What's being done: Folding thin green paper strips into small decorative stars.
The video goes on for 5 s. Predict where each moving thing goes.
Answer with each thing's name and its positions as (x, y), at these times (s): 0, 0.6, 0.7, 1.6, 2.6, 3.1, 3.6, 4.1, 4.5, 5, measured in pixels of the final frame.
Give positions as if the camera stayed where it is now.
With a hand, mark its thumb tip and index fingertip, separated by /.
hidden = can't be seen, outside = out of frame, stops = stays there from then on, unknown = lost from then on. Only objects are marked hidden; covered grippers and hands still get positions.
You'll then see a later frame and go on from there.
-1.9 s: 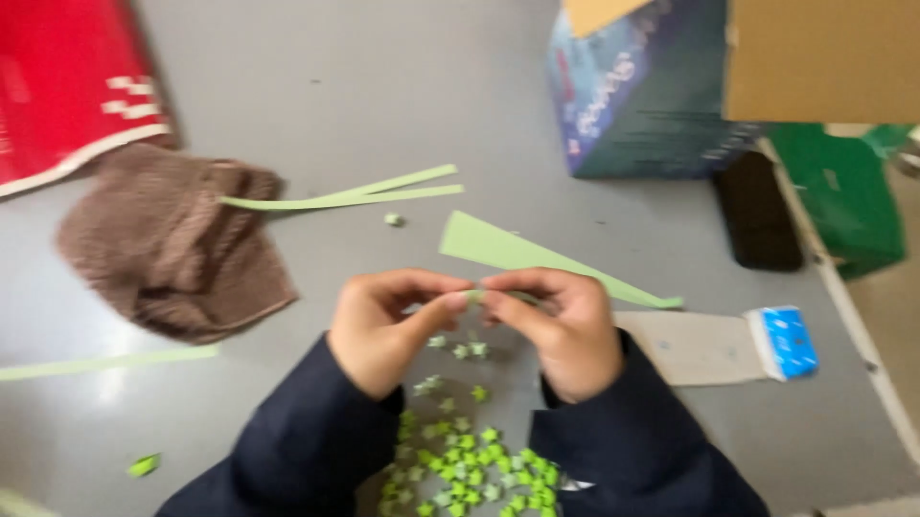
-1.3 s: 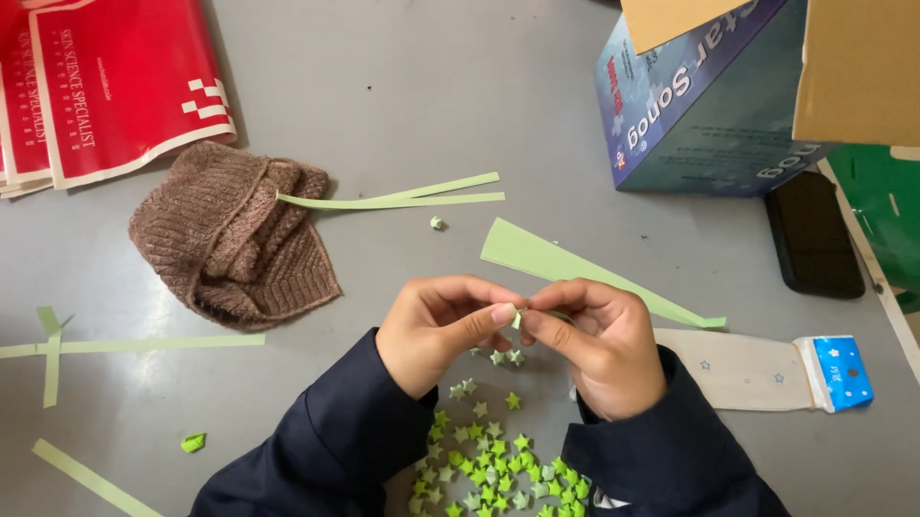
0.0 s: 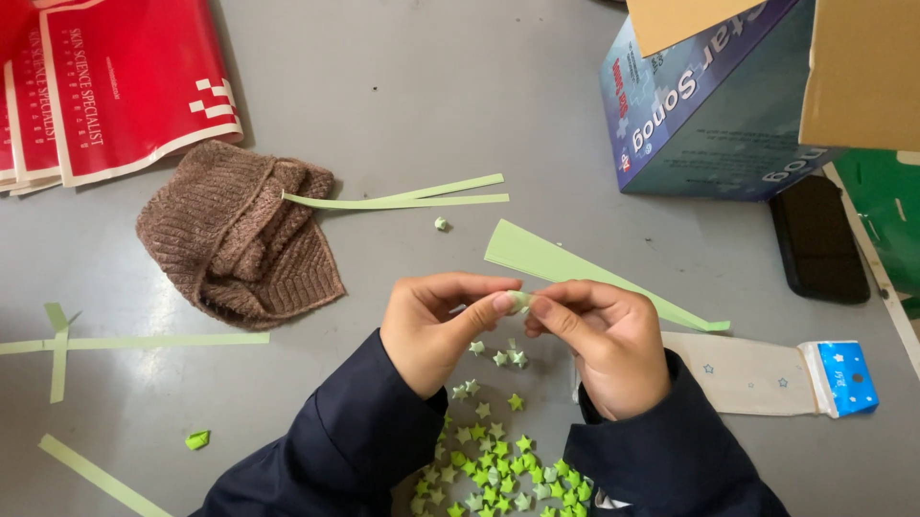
pale green paper strip folded into a star: (519, 302) (517, 320) (521, 311) stops
left hand: (516, 299)/(514, 280) (524, 309)/(532, 302) (518, 303)/(535, 300) (517, 296)/(522, 298) (516, 304)/(520, 298) (520, 307)/(525, 297) (515, 297)/(517, 292) (531, 315)/(529, 294) (521, 306)/(523, 293) (516, 302)/(539, 287)
right hand: (533, 301)/(538, 303) (518, 320)/(528, 318) (517, 316)/(535, 316) (527, 306)/(531, 310) (537, 310)/(537, 305) (522, 311)/(541, 316) (537, 304)/(533, 309) (532, 301)/(537, 308) (538, 301)/(535, 310) (525, 312)/(524, 302)

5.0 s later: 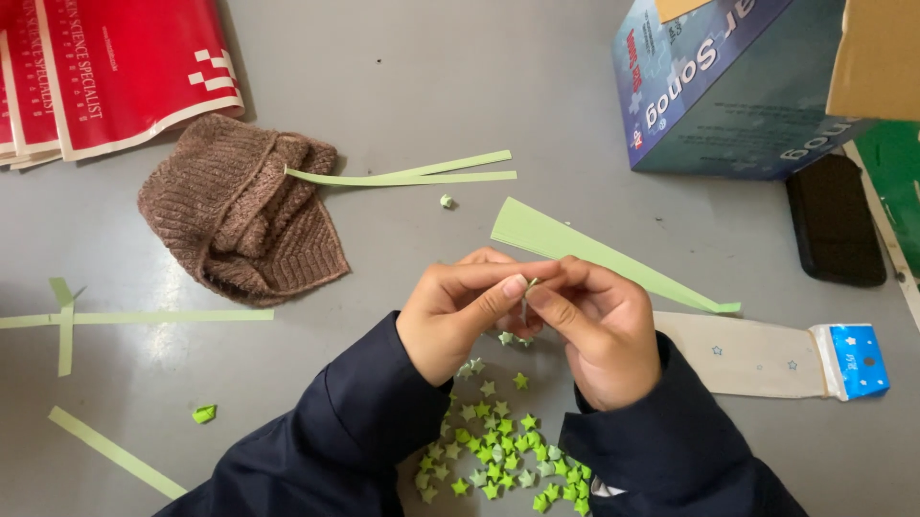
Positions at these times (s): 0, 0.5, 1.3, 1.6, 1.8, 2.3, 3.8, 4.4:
left hand: (521, 279)/(544, 264) (515, 275)/(507, 244) (518, 303)/(515, 288) (512, 302)/(506, 291) (509, 292)/(507, 289) (515, 295)/(509, 285) (518, 283)/(516, 275) (516, 280)/(514, 280)
right hand: (530, 290)/(528, 280) (521, 287)/(532, 268) (508, 309)/(520, 279) (507, 312)/(525, 285) (509, 313)/(526, 285) (510, 309)/(527, 283) (530, 292)/(543, 266) (524, 298)/(538, 271)

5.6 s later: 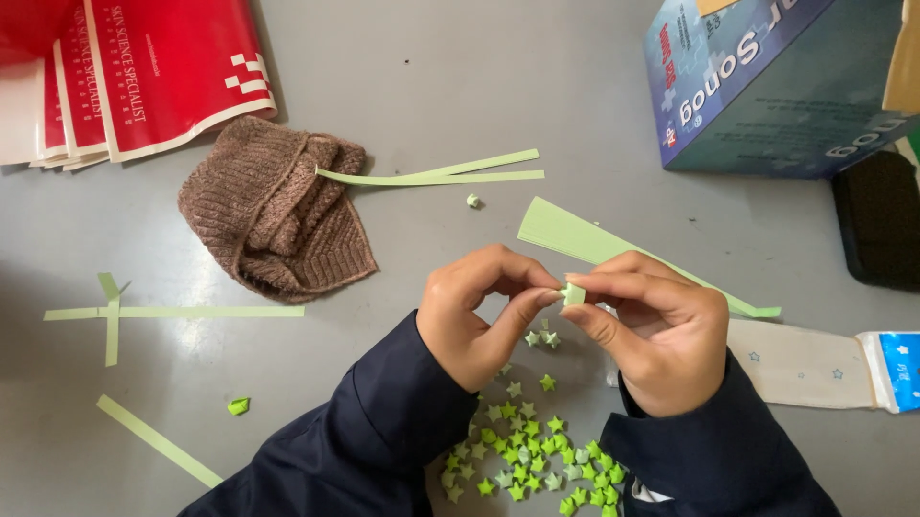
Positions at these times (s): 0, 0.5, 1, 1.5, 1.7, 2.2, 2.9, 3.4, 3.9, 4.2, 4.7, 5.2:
pale green paper strip folded into a star: (574, 294) (571, 311) (581, 312) (574, 313) (574, 317) (581, 321) (578, 315) (574, 314) (582, 322) (583, 317) (576, 319) (576, 312)
left hand: (556, 289)/(551, 286) (554, 298)/(552, 301) (553, 304)/(561, 310) (551, 312)/(554, 316) (548, 309)/(549, 318) (566, 323)/(563, 321) (554, 312)/(560, 312) (552, 307)/(551, 311) (554, 312)/(557, 314) (557, 313)/(564, 316) (553, 314)/(558, 318) (554, 311)/(564, 311)
right hand: (560, 310)/(574, 281) (566, 334)/(569, 301) (572, 335)/(581, 305) (559, 335)/(570, 307) (560, 337)/(573, 312) (573, 346)/(583, 316) (565, 340)/(578, 308) (557, 338)/(571, 310) (578, 346)/(578, 313) (571, 343)/(585, 312) (561, 343)/(579, 317) (563, 330)/(577, 310)

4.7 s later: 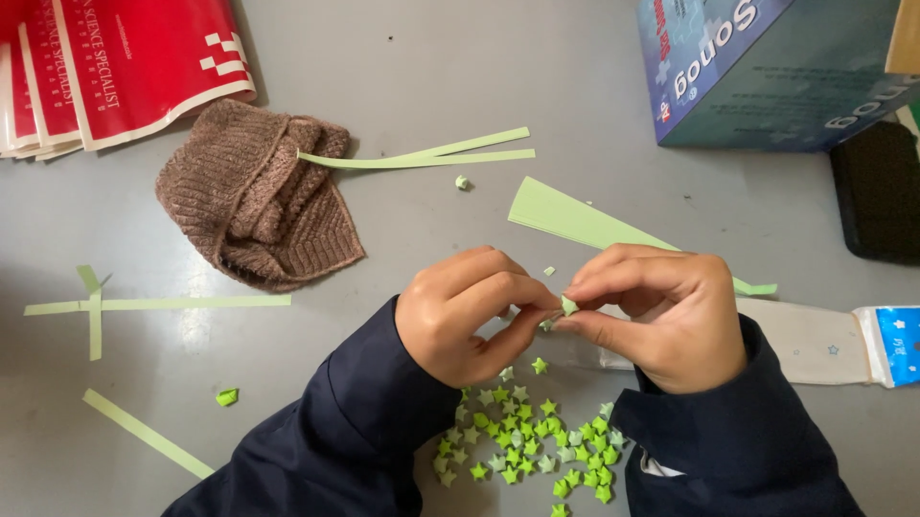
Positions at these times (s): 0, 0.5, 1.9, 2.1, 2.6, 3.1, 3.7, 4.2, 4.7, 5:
pale green paper strip folded into a star: (568, 304) (568, 297) (511, 259) (523, 255) hidden hidden hidden hidden hidden hidden
bundle of pale green paper strips: (618, 231) (618, 231) (618, 241) (630, 231) (714, 215) (664, 225) (649, 239) (639, 221) (613, 211) (613, 211)
single pale green paper strip: hidden hidden hidden hidden hidden hidden (809, 189) (773, 184) (622, 343) (630, 345)
left hand: (544, 300)/(548, 305) (544, 297)/(555, 297) (498, 272)/(497, 269) (510, 267)/(511, 264) (767, 241)/(764, 206) (742, 223)/(745, 199) (819, 161)/(782, 158) (760, 213)/(748, 164) (659, 286)/(675, 250) (606, 294)/(654, 265)
right hand: (553, 329)/(571, 303) (555, 316)/(569, 295) (742, 302)/(743, 293) (760, 281)/(761, 279) (744, 238)/(771, 211) (758, 221)/(777, 203) (754, 223)/(776, 208) (783, 227)/(840, 182) (654, 265)/(649, 280) (624, 272)/(607, 282)

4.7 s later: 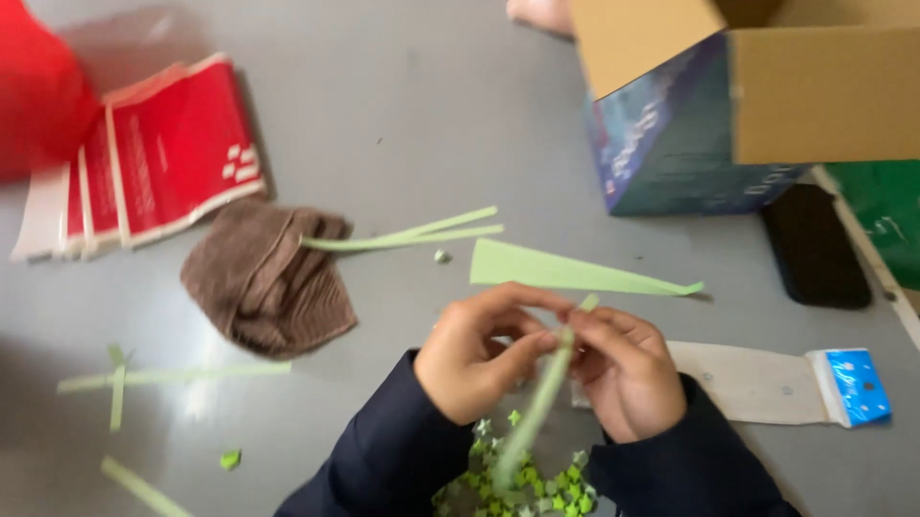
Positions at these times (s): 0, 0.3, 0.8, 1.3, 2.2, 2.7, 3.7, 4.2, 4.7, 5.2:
single pale green paper strip: (546, 388) (557, 389) (451, 308) (479, 302) (513, 299) (539, 322) (551, 315) (556, 313) (565, 307) (581, 301)
left hand: (557, 338)/(571, 307) (526, 346)/(555, 320) (518, 313)/(527, 328) (507, 310)/(513, 341) (504, 331)/(501, 360) (499, 327)/(496, 358) (500, 311)/(501, 317) (501, 313)/(502, 318) (517, 328)/(514, 334) (522, 326)/(520, 340)
right hand: (577, 318)/(573, 332) (556, 325)/(544, 335) (548, 329)/(528, 323) (564, 316)/(556, 308) (529, 347)/(522, 330) (522, 350)/(517, 352) (531, 335)/(532, 337) (534, 335)/(538, 337) (541, 336)/(545, 331) (540, 332)/(544, 327)

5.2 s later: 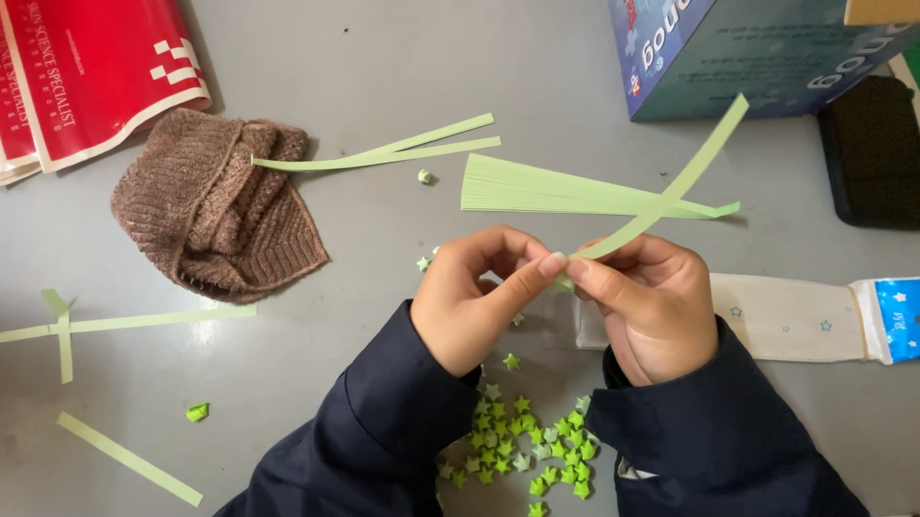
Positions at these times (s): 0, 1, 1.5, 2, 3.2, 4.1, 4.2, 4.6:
single pale green paper strip: (635, 227) (622, 231) (641, 223) (613, 227) (521, 225) (518, 225) (520, 225) (527, 222)
left hand: (558, 259)/(553, 276) (573, 267)/(560, 249) (563, 265)/(551, 263) (550, 260)/(543, 284) (527, 244)/(537, 271) (531, 242)/(523, 273) (528, 242)/(524, 272) (535, 250)/(525, 277)
right hand: (575, 267)/(581, 260) (573, 262)/(580, 259) (570, 261)/(580, 255) (562, 264)/(572, 263) (556, 256)/(551, 246) (564, 267)/(562, 268) (568, 270)/(558, 276) (563, 273)/(557, 285)

